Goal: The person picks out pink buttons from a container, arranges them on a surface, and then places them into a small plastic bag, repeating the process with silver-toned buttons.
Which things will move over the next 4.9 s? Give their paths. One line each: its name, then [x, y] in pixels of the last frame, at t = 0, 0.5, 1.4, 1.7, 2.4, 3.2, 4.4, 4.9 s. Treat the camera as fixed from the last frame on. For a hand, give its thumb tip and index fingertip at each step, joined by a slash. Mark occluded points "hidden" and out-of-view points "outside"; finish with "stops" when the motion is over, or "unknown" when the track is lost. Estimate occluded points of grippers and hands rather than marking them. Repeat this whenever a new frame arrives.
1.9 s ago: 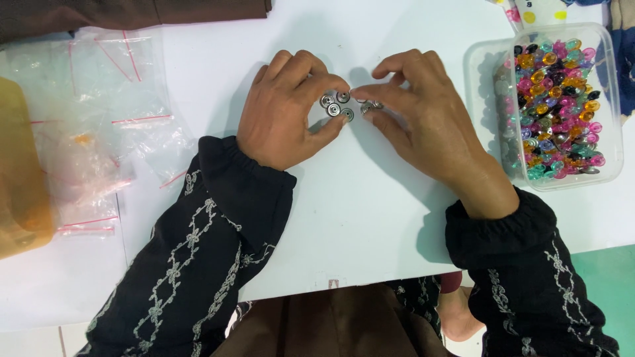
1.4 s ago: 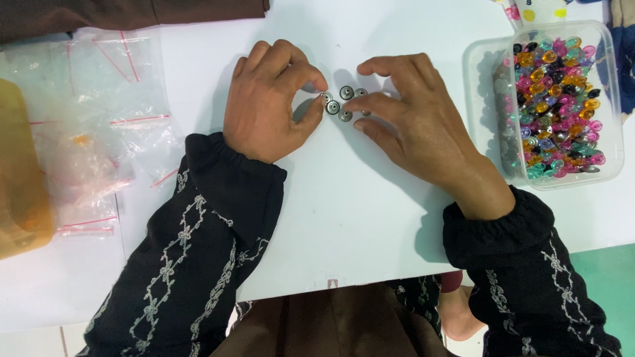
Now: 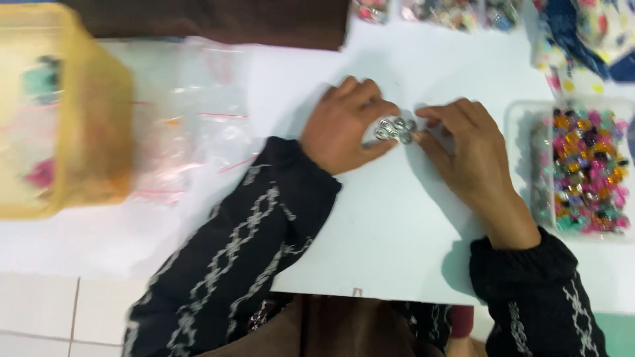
small clear zip bag: [228, 145] [228, 145] [235, 142] [244, 144] [387, 136] [362, 156] [359, 152] [362, 138]
left hand: [391, 139]/[395, 114] [395, 147]/[395, 105] [194, 134]/[204, 117] [201, 138]/[208, 121] [381, 126]/[379, 115] [374, 137]/[370, 133] [378, 150]/[380, 123] [377, 144]/[383, 107]
right hand: [417, 134]/[419, 116] [419, 121]/[422, 106] [242, 181]/[226, 152] [245, 173]/[248, 169] [405, 130]/[397, 130] [389, 143]/[404, 118] [363, 161]/[360, 154] [375, 161]/[369, 127]

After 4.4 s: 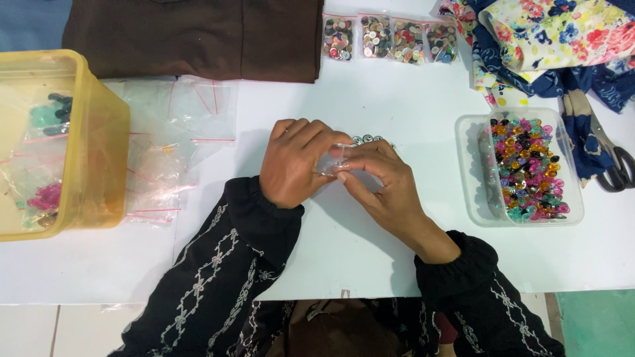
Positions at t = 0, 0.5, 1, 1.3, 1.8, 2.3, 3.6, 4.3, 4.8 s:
small clear zip bag: [335, 167] [337, 154] [328, 155] [324, 140] [323, 137] [328, 144] [331, 140] [328, 142] [336, 144]
bunch of silver buttons: [367, 141] [367, 141] [367, 141] [367, 141] [352, 146] [370, 148] [363, 146] [359, 151] [374, 127]
left hand: [352, 164]/[350, 140] [350, 157]/[350, 126] [345, 149]/[347, 127] [340, 142]/[336, 112] [342, 145]/[334, 107] [346, 155]/[340, 116] [347, 151]/[340, 116] [344, 151]/[339, 116] [350, 155]/[345, 120]
right hand: [339, 172]/[335, 166] [348, 171]/[341, 143] [337, 186]/[331, 146] [361, 162]/[359, 128] [360, 161]/[348, 151] [374, 142]/[367, 136] [378, 156]/[370, 119] [364, 147]/[355, 147] [373, 125]/[371, 113]

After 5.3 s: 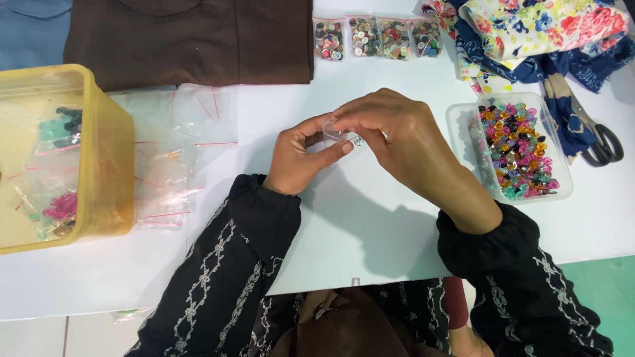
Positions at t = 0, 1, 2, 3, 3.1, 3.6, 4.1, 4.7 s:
small clear zip bag: [335, 139] [331, 137] [338, 141] [352, 131] [355, 131] [359, 123] [349, 117] [347, 126]
bunch of silver buttons: [357, 133] [328, 162] hidden [332, 152] [342, 149] [354, 145] [350, 137] [345, 141]
left hand: [358, 148]/[348, 118] [348, 143]/[340, 112] [357, 149]/[349, 120] [357, 156]/[354, 130] [353, 156]/[350, 131] [355, 147]/[348, 127] [346, 134]/[342, 120] [343, 128]/[345, 127]
right hand: [356, 120]/[333, 126] [383, 165]/[371, 160] [356, 124]/[346, 122] [357, 134]/[356, 137] [358, 133]/[356, 139] [358, 137]/[360, 124] [353, 144]/[359, 123] [351, 144]/[353, 128]

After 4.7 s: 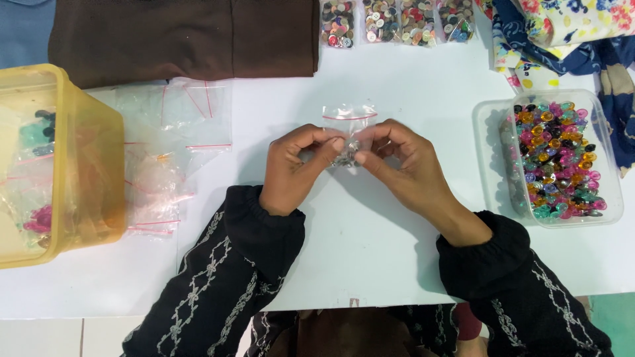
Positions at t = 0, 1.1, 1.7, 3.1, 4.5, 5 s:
small clear zip bag: [349, 137] [356, 159] [377, 131] [354, 165] [365, 122] [345, 157]
bunch of silver buttons: [346, 154] [353, 167] [368, 152] [351, 176] [339, 123] [341, 142]
left hand: [345, 140]/[347, 138] [354, 156]/[355, 148] [357, 157]/[355, 134] [355, 156]/[354, 152] [335, 138]/[327, 101] [332, 150]/[331, 103]
right hand: [354, 157]/[356, 138] [364, 155]/[367, 151] [398, 123]/[399, 123] [361, 156]/[362, 152] [368, 141]/[366, 136] [360, 150]/[351, 147]

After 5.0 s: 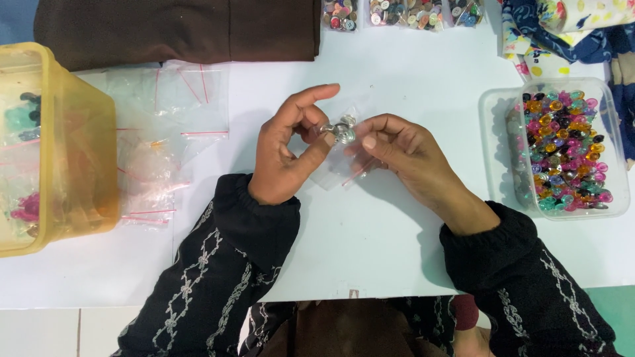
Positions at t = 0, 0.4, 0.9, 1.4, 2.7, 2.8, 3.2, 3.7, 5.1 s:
small clear zip bag: [345, 147] [350, 158] [350, 153] [354, 144] [352, 131] [354, 123] [361, 142] [364, 152] [369, 153]
bunch of silver buttons: [341, 131] [353, 139] [353, 141] [356, 133] [352, 138] [354, 130] [361, 148] [368, 159] [371, 157]
left hand: [332, 139]/[331, 90] [353, 147]/[344, 100] [351, 141]/[346, 106] [348, 137]/[342, 98] [332, 121]/[329, 105] [334, 128]/[326, 99] [340, 129]/[341, 98] [356, 157]/[363, 146] [354, 150]/[353, 125]
right hand: [360, 140]/[351, 136] [345, 155]/[345, 149] [350, 149]/[356, 140] [362, 133]/[361, 136] [350, 160]/[358, 133] [366, 138]/[375, 121] [390, 109]/[396, 89] [381, 131]/[376, 119] [382, 138]/[382, 126]

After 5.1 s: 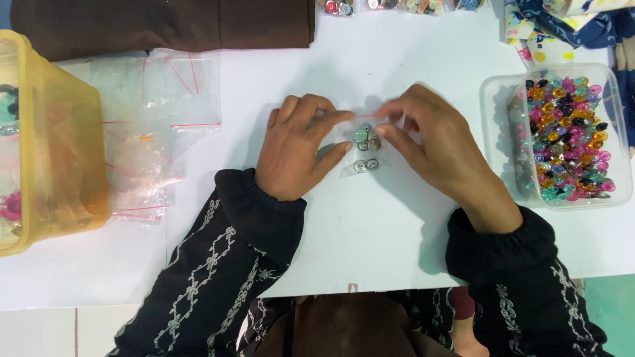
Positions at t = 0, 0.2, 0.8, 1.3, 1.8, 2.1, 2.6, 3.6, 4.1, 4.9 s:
small clear zip bag: [365, 145] [362, 145] [356, 155] [358, 141] [361, 138] [358, 138] [354, 135] [352, 118] [353, 124] [356, 114]
bunch of silver buttons: [367, 149] [365, 151] [362, 162] [359, 148] [359, 150] [356, 152] [354, 149] [348, 137] [353, 142] [355, 137]
left hand: [350, 141]/[349, 115] [350, 148]/[344, 111] [365, 163]/[363, 121] [353, 154]/[354, 125] [357, 162]/[354, 158] [354, 158]/[347, 158] [351, 157]/[349, 136] [350, 134]/[338, 137] [355, 135]/[342, 127] [350, 137]/[347, 112]
right hand: [379, 129]/[379, 116] [371, 137]/[371, 118] [366, 133]/[367, 130] [370, 141]/[367, 139] [369, 143]/[366, 138] [364, 151]/[365, 145] [370, 143]/[363, 133] [357, 143]/[367, 100] [355, 149]/[360, 144] [361, 139]/[362, 137]

